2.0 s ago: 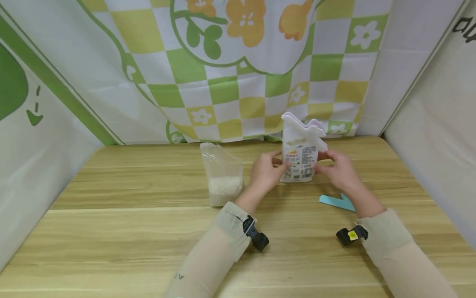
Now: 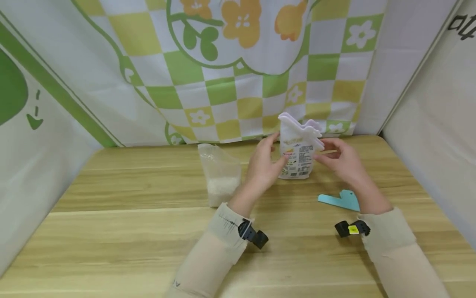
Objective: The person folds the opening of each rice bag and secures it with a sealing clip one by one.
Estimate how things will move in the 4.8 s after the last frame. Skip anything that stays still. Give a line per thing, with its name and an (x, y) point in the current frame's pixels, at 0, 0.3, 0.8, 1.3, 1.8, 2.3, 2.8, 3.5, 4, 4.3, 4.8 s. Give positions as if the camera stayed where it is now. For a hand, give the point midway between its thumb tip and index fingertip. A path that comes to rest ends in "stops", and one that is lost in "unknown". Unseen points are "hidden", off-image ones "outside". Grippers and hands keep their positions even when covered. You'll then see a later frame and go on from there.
clear plastic rice bag: (222, 178) (222, 178) (222, 178) (222, 178) (222, 178) (222, 178) (222, 178) (224, 178) (226, 180) (229, 180) (237, 183)
left hand: (276, 143) (274, 138) (261, 131) (212, 121) (199, 130) (210, 148) (214, 151) (212, 156) (212, 158) (216, 159) (223, 162)
right hand: (308, 148) (319, 139) (317, 135) (291, 149) (263, 157) (242, 158) (230, 161) (229, 168) (232, 168) (236, 169) (246, 173)

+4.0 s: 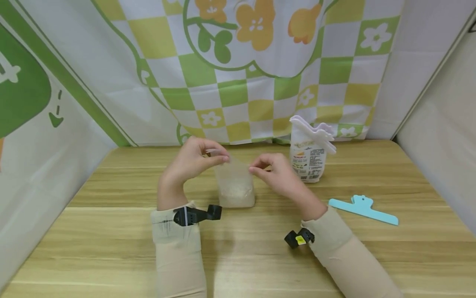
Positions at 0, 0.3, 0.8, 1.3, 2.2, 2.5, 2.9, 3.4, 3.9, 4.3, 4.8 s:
clear plastic rice bag: (236, 180) (239, 181) (246, 184) (258, 188) (265, 192) stops
left hand: (223, 159) (227, 160) (233, 163) (245, 169) (252, 171) stops
right hand: (243, 169) (246, 171) (256, 174) (268, 180) (276, 182) (276, 182) (277, 183) (276, 184) (275, 184) (274, 185) (269, 180)

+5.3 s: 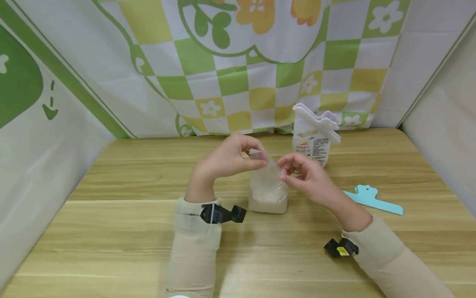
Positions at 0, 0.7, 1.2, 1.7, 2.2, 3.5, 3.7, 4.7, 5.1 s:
left hand: (259, 163) (263, 163) (265, 162) (262, 160) (258, 156) (252, 151) stops
right hand: (272, 171) (271, 171) (271, 170) (271, 166) (267, 166) (267, 173) (267, 173) (263, 166) (262, 164)

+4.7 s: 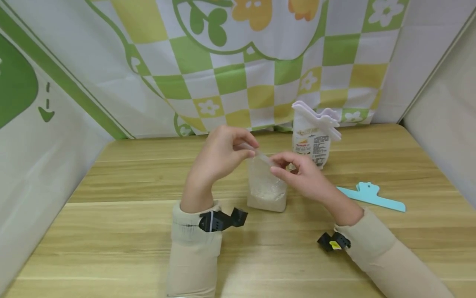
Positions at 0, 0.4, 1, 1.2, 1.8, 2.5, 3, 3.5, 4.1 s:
left hand: (250, 151) (251, 152) (263, 153) (262, 153) (262, 161) stops
right hand: (263, 165) (261, 163) (260, 165) (261, 163) (266, 174) (272, 175) (272, 177) (280, 173) (315, 169)

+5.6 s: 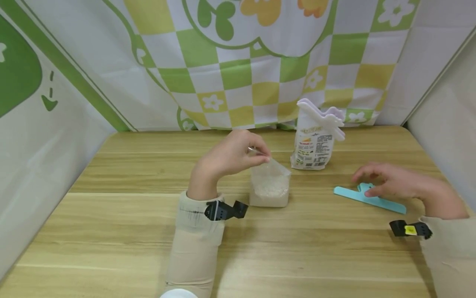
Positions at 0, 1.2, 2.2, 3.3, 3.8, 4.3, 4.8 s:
turquoise sealing clip: (368, 196) (369, 195) (366, 192) (350, 190) (337, 182) (328, 182) (321, 180)
right hand: (347, 186) (353, 192) (349, 187) (335, 184) (324, 179) (319, 179) (315, 177)

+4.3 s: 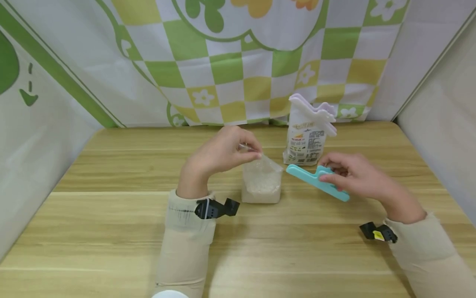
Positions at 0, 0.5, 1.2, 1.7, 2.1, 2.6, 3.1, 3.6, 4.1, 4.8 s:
turquoise sealing clip: (319, 180) (314, 179) (304, 179) (297, 175) (293, 173) (289, 170) (287, 169) (284, 167) (283, 167) (278, 163)
left hand: (254, 157) (255, 157) (255, 158) (255, 158) (255, 158) (256, 157) (246, 156) (248, 156) (238, 153) (240, 154)
right hand: (311, 175) (307, 173) (299, 174) (292, 171) (289, 169) (285, 166) (284, 166) (280, 163) (281, 163) (276, 160)

